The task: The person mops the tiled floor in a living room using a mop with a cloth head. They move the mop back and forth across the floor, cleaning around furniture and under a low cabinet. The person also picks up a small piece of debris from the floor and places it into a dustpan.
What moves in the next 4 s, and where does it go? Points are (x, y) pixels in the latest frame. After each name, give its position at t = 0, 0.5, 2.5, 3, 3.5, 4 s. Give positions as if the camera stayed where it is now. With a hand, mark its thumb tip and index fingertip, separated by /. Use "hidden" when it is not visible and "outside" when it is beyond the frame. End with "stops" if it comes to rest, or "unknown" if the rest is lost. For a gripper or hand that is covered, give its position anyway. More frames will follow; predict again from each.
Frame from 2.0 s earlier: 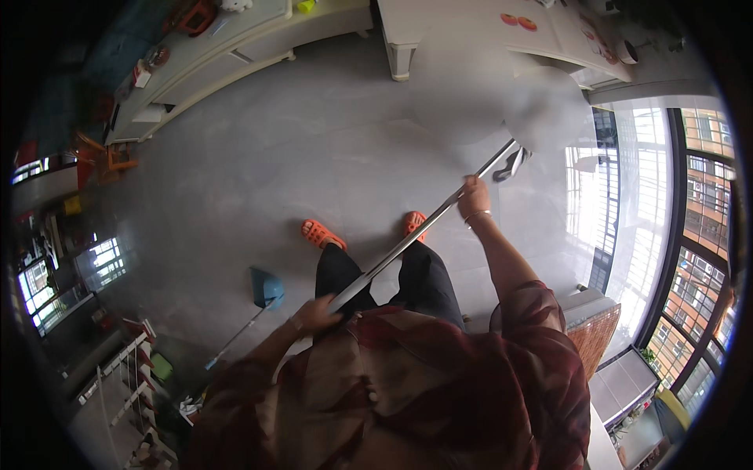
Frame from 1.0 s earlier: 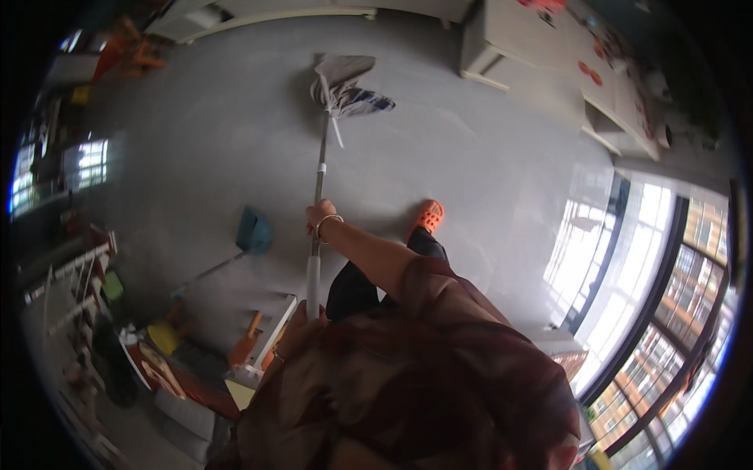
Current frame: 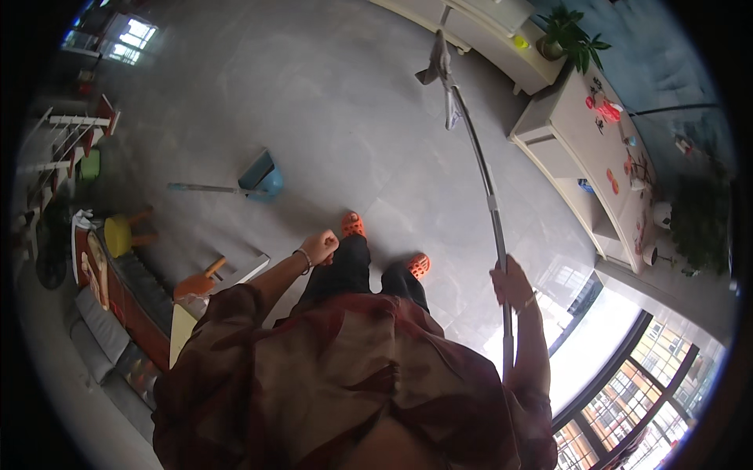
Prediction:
long-handled mop with grey cloth head: (491, 201) (498, 232) (519, 316) (508, 311) (460, 257) (409, 210)
left hand: (338, 242)/(335, 245) (444, 126)/(407, 112) (355, 281)/(351, 280) (483, 312)/(477, 317) (415, 268)/(411, 277) (328, 255)/(324, 263)
right hand: (493, 272)/(499, 272) (499, 405)/(504, 396) (503, 327)/(504, 331) (497, 320)/(497, 323) (430, 257)/(424, 259) (378, 225)/(377, 229)

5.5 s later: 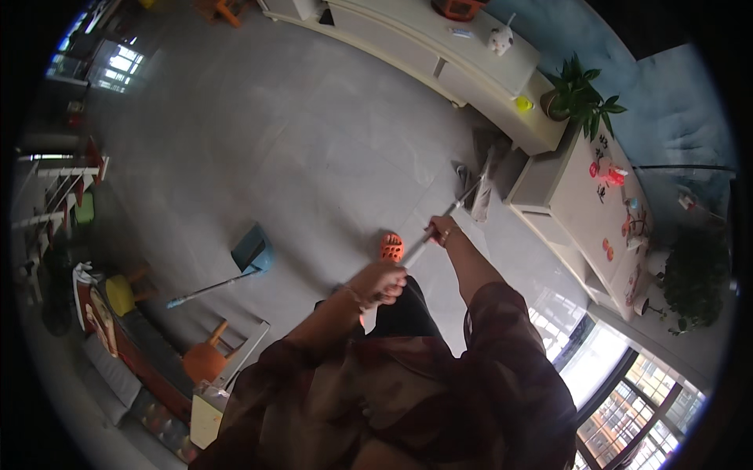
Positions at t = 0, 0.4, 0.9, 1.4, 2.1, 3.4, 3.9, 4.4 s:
long-handled mop with grey cloth head: (448, 213) (366, 176) (308, 203) (389, 324) (383, 320) (224, 234) (333, 173) (321, 149)
left hand: (405, 270)/(401, 275) (319, 283)/(329, 280) (252, 361)/(261, 340) (264, 385)/(276, 376) (290, 384)/(293, 378) (168, 338)/(178, 327) (257, 235)/(267, 236) (202, 233)/(214, 234)
right hand: (428, 219)/(427, 222) (333, 220)/(334, 223) (280, 230)/(284, 235) (350, 310)/(346, 313) (332, 308)/(333, 309) (226, 237)/(228, 247) (356, 202)/(366, 199) (313, 193)/(321, 191)

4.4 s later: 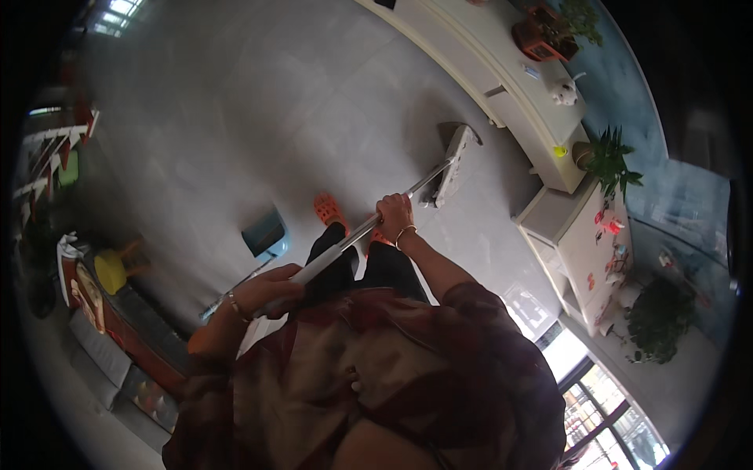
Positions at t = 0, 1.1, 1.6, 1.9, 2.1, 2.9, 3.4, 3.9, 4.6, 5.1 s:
long-handled mop with grey cloth head: (409, 193) (393, 111) (394, 109) (395, 134) (404, 115) (377, 127) (366, 111) (349, 109) (351, 95) (373, 93)
left hand: (302, 291)/(309, 286) (311, 160)/(309, 157) (315, 157)/(312, 155) (325, 194)/(320, 192) (318, 149)/(315, 146) (287, 155)/(284, 154) (252, 166)/(249, 163) (246, 186)/(241, 184) (273, 187)/(268, 187) (301, 161)/(298, 162)
right hand: (375, 217)/(385, 217) (370, 125)/(371, 124) (400, 111)/(400, 109) (399, 128)/(399, 129) (409, 112)/(410, 112) (383, 124)/(383, 123) (347, 115)/(349, 115) (331, 116)/(331, 117) (339, 105)/(340, 106) (377, 89)/(377, 88)

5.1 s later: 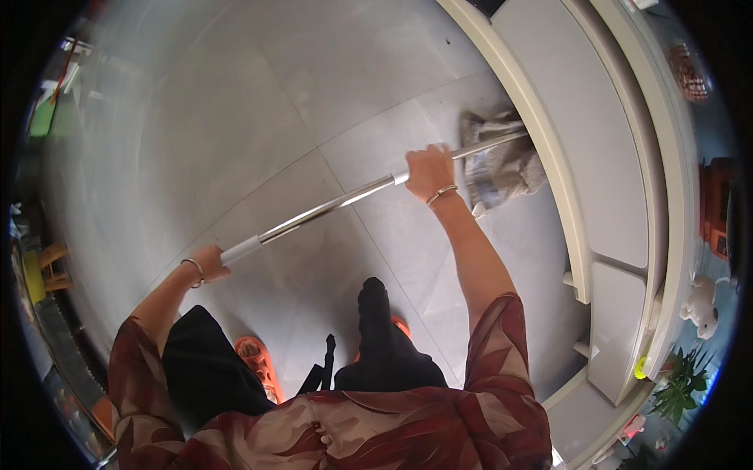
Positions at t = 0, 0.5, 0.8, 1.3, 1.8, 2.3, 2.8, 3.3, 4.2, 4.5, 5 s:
long-handled mop with grey cloth head: (399, 177) (396, 244) (427, 234) (402, 242) (385, 225) (418, 208) (399, 168) (395, 162) (356, 188) (383, 144) (429, 87)
left hand: (224, 271)/(221, 267) (289, 382)/(277, 378) (312, 357)/(305, 352) (312, 382)/(306, 382) (326, 381)/(315, 379) (362, 343)/(351, 347) (353, 357)/(344, 361) (343, 313)/(333, 316) (349, 376)/(344, 376) (366, 330)/(363, 336) (406, 272)/(399, 266)
right hand: (412, 170)/(412, 168) (406, 222)/(405, 222) (442, 208)/(439, 209) (404, 221)/(405, 224) (386, 201)/(385, 203) (423, 202)/(419, 196) (383, 209)/(384, 211) (393, 162)/(392, 163) (345, 237)/(343, 234) (395, 164)/(397, 142) (421, 147)/(427, 153)

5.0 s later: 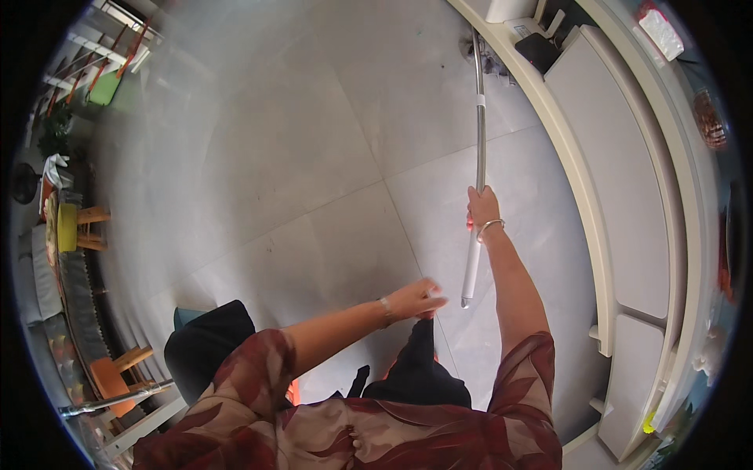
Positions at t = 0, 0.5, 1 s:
long-handled mop with grey cloth head: (481, 135) (480, 162) (486, 137)
left hand: (444, 302)/(438, 297) (378, 301)/(376, 301) (372, 287)/(373, 285)
right hand: (470, 190)/(475, 196) (495, 278)/(502, 279) (511, 229)/(518, 231)

